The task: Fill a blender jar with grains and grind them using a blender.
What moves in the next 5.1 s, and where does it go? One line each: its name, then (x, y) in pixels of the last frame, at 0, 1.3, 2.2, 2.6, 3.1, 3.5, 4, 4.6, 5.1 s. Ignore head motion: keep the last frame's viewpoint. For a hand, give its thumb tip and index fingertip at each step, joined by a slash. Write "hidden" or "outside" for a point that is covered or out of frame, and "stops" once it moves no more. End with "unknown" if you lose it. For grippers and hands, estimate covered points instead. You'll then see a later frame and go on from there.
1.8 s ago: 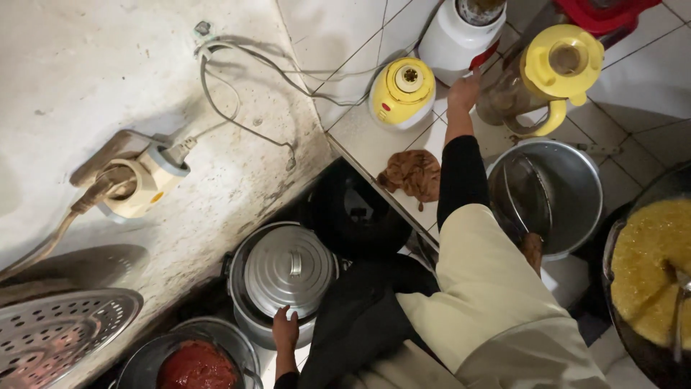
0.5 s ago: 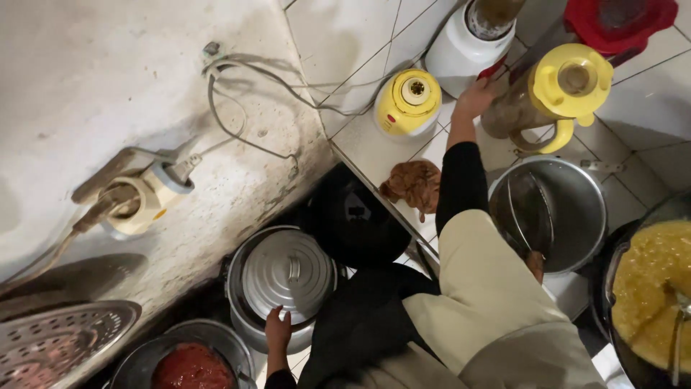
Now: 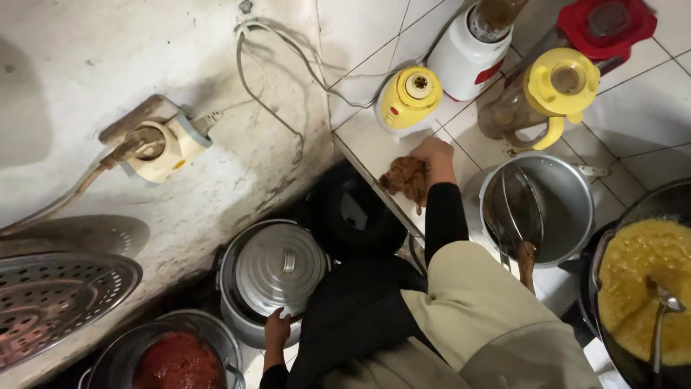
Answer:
left hand: (291, 309)/(283, 302) (296, 314)/(288, 305) (298, 314)/(290, 305) (298, 313)/(290, 304) (299, 313)/(291, 304) (299, 313)/(291, 304) (298, 315)/(290, 307) (303, 298)/(296, 289) (303, 307)/(296, 299)
right hand: (415, 157)/(427, 150) (406, 180)/(415, 169) (406, 180)/(417, 169) (407, 179)/(415, 167) (408, 179)/(417, 166) (406, 179)/(416, 165) (452, 117)/(467, 103) (465, 101)/(481, 84) (506, 70)/(497, 70)

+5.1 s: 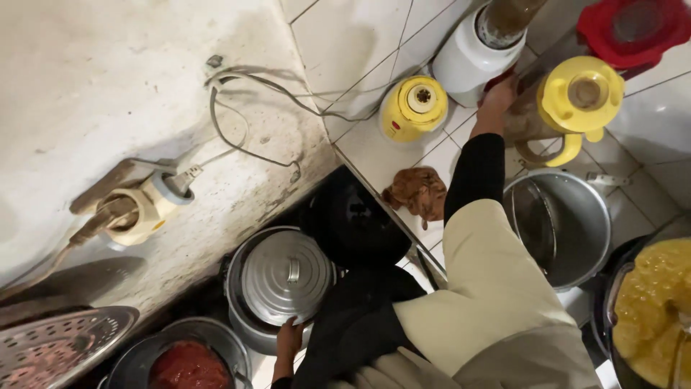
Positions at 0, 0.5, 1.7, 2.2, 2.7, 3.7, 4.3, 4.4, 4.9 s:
brown cloth rag: (417, 191) (417, 191) (391, 200) (416, 190) stops
left hand: (303, 319)/(296, 310) (295, 308)/(286, 297) (283, 348)/(281, 339) (293, 338)/(286, 328) (302, 326)/(297, 316) (304, 316)/(300, 306) stops
right hand: (514, 70)/(505, 69) (448, 131)/(455, 127) (378, 198)/(397, 192) (400, 177)/(412, 163) (474, 106)/(496, 84) (473, 95)/(491, 76) (475, 95)/(490, 80) (474, 94)/(489, 79) (500, 82)/(512, 74)

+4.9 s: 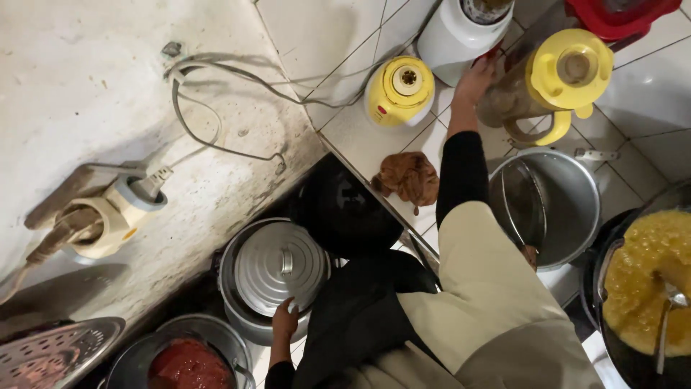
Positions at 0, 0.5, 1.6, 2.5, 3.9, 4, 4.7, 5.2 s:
left hand: (300, 303)/(294, 293) (304, 312)/(299, 304) (293, 321)/(288, 311) stops
right hand: (487, 59)/(499, 50) (506, 55)/(503, 49) (382, 175)/(402, 150) (388, 166)/(399, 153) (393, 161)/(401, 152) (392, 163)/(400, 155) (390, 166)/(399, 152) (387, 170)/(400, 156)

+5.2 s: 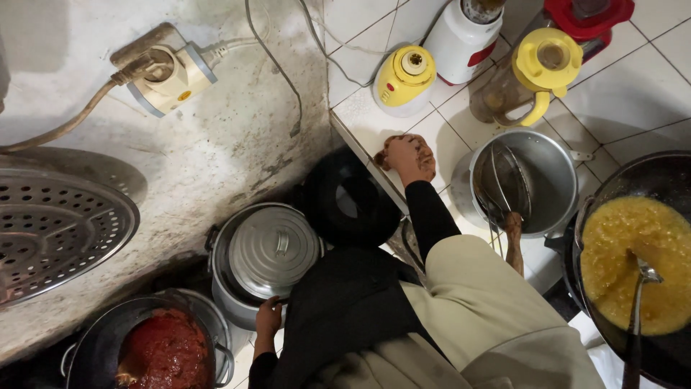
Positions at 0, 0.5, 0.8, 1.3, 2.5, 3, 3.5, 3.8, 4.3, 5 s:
brown cloth rag: (408, 157) (408, 156) (403, 156) (403, 156) (403, 156) (394, 156) (395, 157) (392, 156) (394, 160) (401, 163)
left hand: (281, 301)/(279, 292) (282, 300)/(279, 292) (282, 304)/(277, 296) (288, 286)/(285, 278) (286, 277)/(282, 267) (277, 294)/(274, 286) (279, 296)/(275, 287) (279, 295)/(276, 287) (288, 283)/(282, 275) (432, 279)/(442, 280)
right hand: (386, 158)/(399, 147) (388, 155)/(399, 146) (433, 101)/(449, 88) (449, 90)/(471, 68) (411, 117)/(417, 124) (387, 153)/(399, 148) stops

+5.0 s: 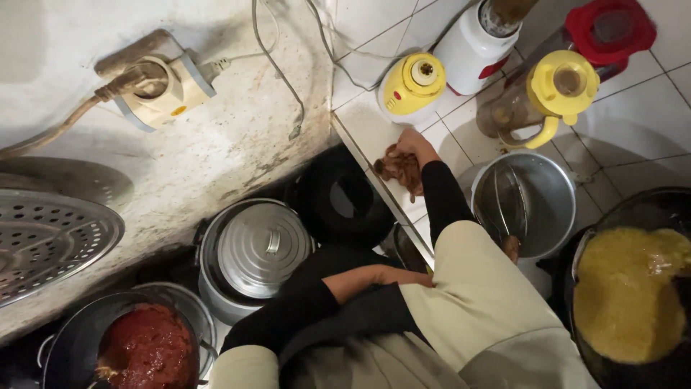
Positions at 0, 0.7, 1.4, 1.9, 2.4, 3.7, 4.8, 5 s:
left hand: (429, 293)/(438, 293) (424, 305)/(447, 296) (386, 282)/(395, 283) (321, 235)/(330, 233) (295, 274)/(295, 267) (288, 282)/(284, 277) (284, 273)/(280, 266) (281, 279)/(279, 272)
right hand: (391, 157)/(403, 148) (392, 159)/(404, 150) (392, 158)/(403, 149) (461, 109)/(478, 101) (464, 100)/(488, 82) (496, 79)/(501, 69) (474, 90)/(487, 78) (475, 89)/(488, 77)

